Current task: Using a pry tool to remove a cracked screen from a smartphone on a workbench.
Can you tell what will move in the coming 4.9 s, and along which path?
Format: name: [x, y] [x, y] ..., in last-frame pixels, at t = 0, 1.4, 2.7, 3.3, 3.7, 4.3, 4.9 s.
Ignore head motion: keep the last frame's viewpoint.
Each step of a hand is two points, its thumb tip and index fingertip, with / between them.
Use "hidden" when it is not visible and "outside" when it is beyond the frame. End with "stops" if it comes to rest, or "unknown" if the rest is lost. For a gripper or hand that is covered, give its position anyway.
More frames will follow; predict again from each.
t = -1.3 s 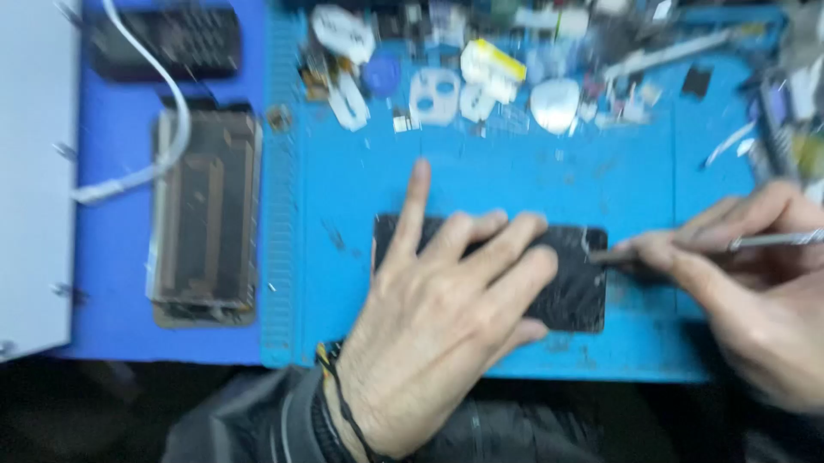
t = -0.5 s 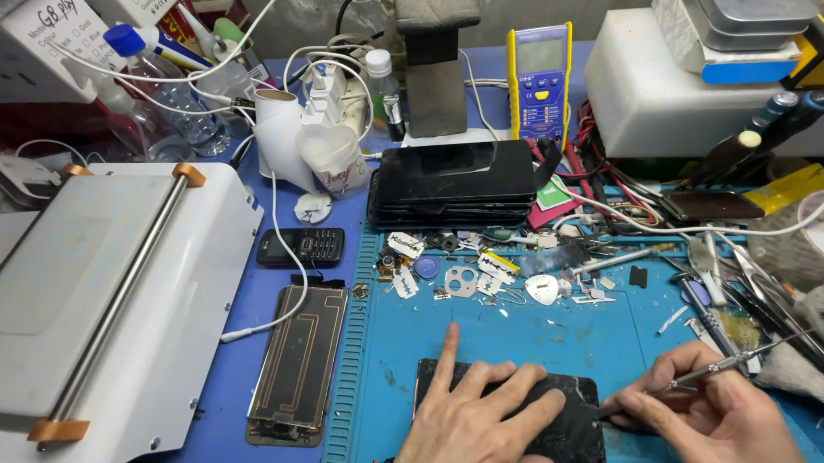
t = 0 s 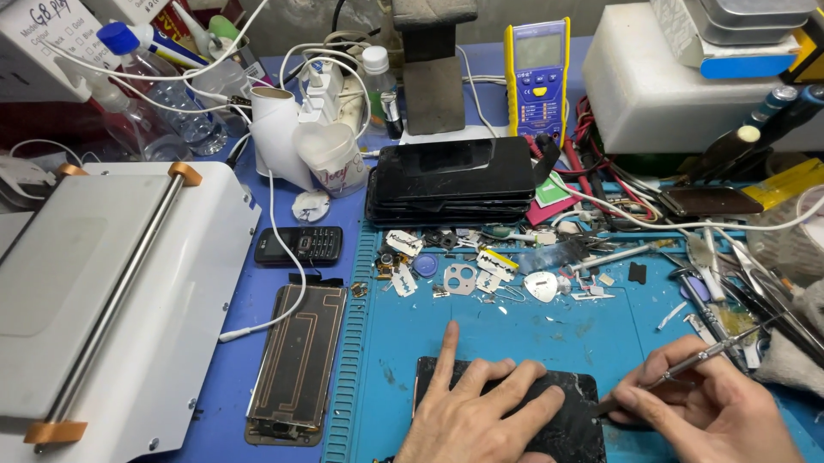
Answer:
metal pry tool: [689, 364] [665, 349] [677, 353] stops
left hand: [564, 456]/[560, 397] [555, 455]/[560, 384] [553, 452]/[556, 385] [552, 451]/[555, 383] [553, 452]/[554, 385] [554, 452]/[554, 385] [551, 446]/[552, 378]
right hand: [638, 398]/[648, 380] [657, 349]/[659, 328] [662, 348]/[656, 369] [653, 357]/[653, 352] [656, 358]/[655, 356] [655, 362]/[652, 347] [658, 355]/[654, 379]

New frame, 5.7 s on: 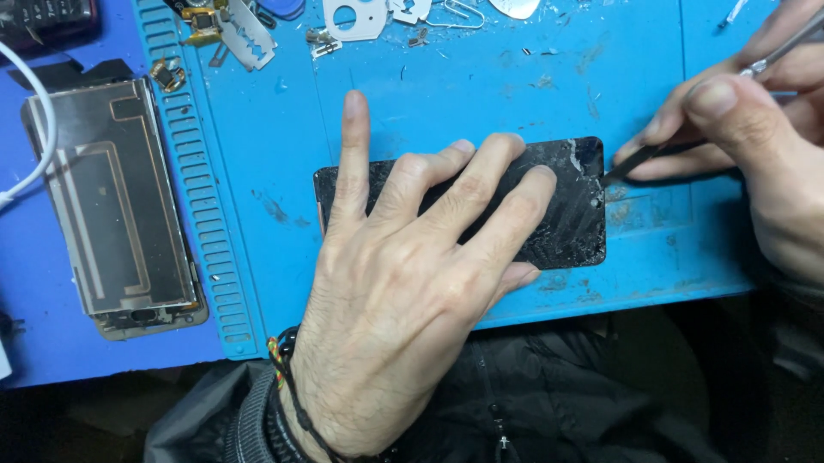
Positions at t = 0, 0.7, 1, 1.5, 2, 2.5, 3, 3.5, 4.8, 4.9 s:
metal pry tool: [736, 81] [731, 87] [736, 86] [736, 88] [740, 86] [788, 136] [770, 153] [759, 161] stops
left hand: [527, 271]/[543, 173] [523, 281]/[532, 158] [527, 278]/[533, 158] [529, 277]/[534, 157] [528, 277]/[534, 157] [519, 284]/[523, 165] [514, 267]/[518, 160] [515, 272]/[519, 157] [506, 270]/[534, 148] [515, 279]/[524, 163]
right hand: [704, 88]/[670, 130] [690, 97]/[677, 89] [699, 101]/[712, 60] [690, 98]/[665, 129] [691, 98]/[665, 132] [761, 137]/[705, 146] [732, 155]/[715, 142] [699, 161]/[693, 158] [703, 163]/[685, 164] [698, 164]/[683, 169]

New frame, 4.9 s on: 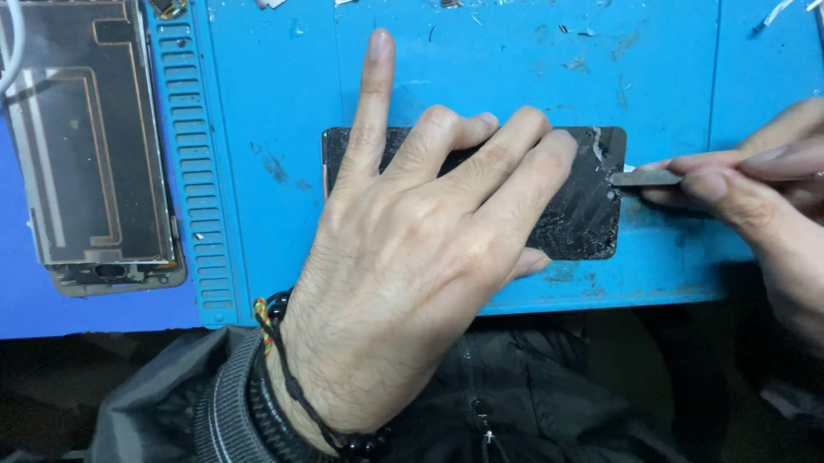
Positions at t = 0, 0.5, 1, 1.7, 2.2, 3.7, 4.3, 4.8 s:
metal pry tool: [762, 176] [763, 178] [762, 178] [763, 177] [761, 174] [757, 177] [749, 178] [744, 175]
left hand: [535, 262]/[569, 138] [537, 260]/[562, 140] [538, 259]/[561, 135] [532, 252]/[555, 136] [534, 252]/[555, 137] [531, 251]/[563, 137] [537, 258]/[545, 171] [535, 258]/[541, 171]

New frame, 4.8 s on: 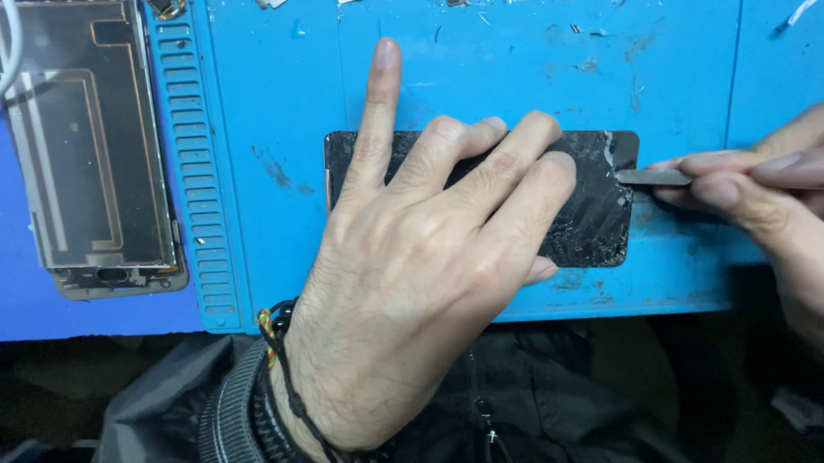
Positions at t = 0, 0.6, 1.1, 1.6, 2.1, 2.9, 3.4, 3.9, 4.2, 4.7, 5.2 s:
metal pry tool: [766, 180] [774, 181] [777, 178] [781, 178] [780, 173] [786, 152] [790, 153] outside outside [806, 77] [798, 76]
left hand: [547, 265]/[557, 178] [542, 267]/[554, 181] [546, 265]/[557, 183] [550, 273]/[559, 188] [626, 275]/[554, 197] [578, 277]/[597, 159] [627, 294]/[599, 171] [646, 290]/[598, 180] [546, 269]/[588, 166] [510, 191]/[523, 178] [514, 159]/[522, 158]
right hand: [716, 180]/[712, 170] [716, 175]/[696, 172] [719, 170]/[707, 166] [726, 172]/[711, 163] [690, 155]/[742, 184] [671, 164]/[719, 171] [675, 165]/[725, 172] [724, 128]/[751, 98] [779, 114]/outside [770, 76]/[745, 78] [783, 60]/[727, 100]

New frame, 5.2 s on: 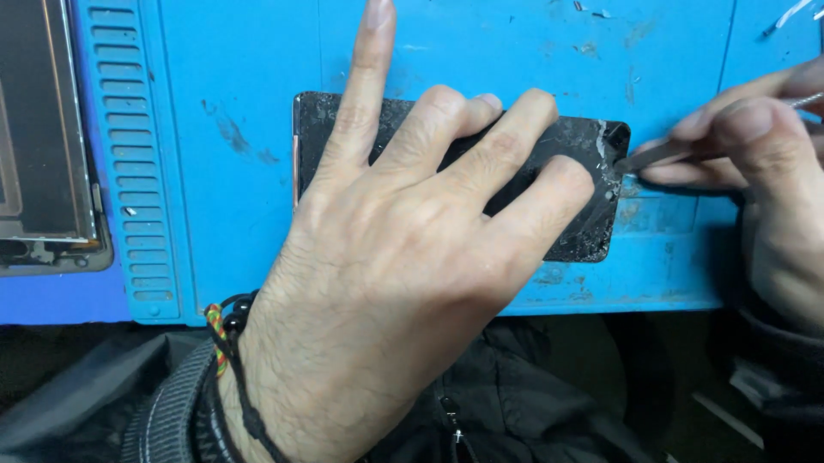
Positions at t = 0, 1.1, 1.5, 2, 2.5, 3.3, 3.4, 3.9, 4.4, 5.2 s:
metal pry tool: [760, 118] [744, 128] [744, 131] [748, 135] [745, 137] [751, 134] [746, 136] [744, 141] [749, 139] [753, 139]
left hand: [520, 183]/[532, 184] [523, 178]/[533, 188] [515, 186]/[529, 192] [527, 180]/[527, 191] [532, 200]/[548, 177] [512, 198]/[541, 179] [517, 201]/[551, 183] [518, 193]/[535, 194] stops
right hand: [752, 104]/[694, 132] [722, 112]/[691, 133] [728, 115]/[688, 139] [729, 115]/[697, 141] [733, 118]/[699, 135] [738, 123]/[693, 142] [723, 121]/[700, 133] [741, 124]/[690, 142] [742, 117]/[706, 134] [746, 117]/[717, 130]

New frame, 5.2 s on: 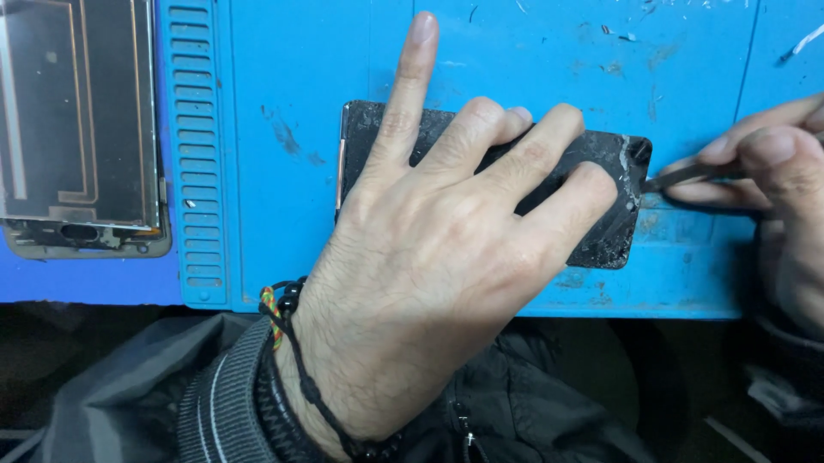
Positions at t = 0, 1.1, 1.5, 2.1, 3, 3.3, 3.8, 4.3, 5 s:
metal pry tool: [776, 150] [811, 85] [815, 87] [822, 79] [783, 71] [784, 70] [777, 77] [778, 81] [800, 74]
left hand: [546, 188]/[567, 193] [604, 261]/[596, 182] [569, 267]/[599, 181] [567, 264]/[685, 133] [586, 256]/[644, 135] [583, 254]/[639, 131] [584, 253]/[641, 133] [582, 259]/[642, 135] [580, 260]/[644, 130]
right hand: [771, 128]/[740, 140] [693, 136]/[710, 120] [706, 135]/[734, 108] [703, 147]/[723, 116] [736, 84]/[772, 59] [727, 91]/[794, 47] [723, 89]/[759, 64] [722, 91]/[754, 66] [740, 85]/[776, 64]

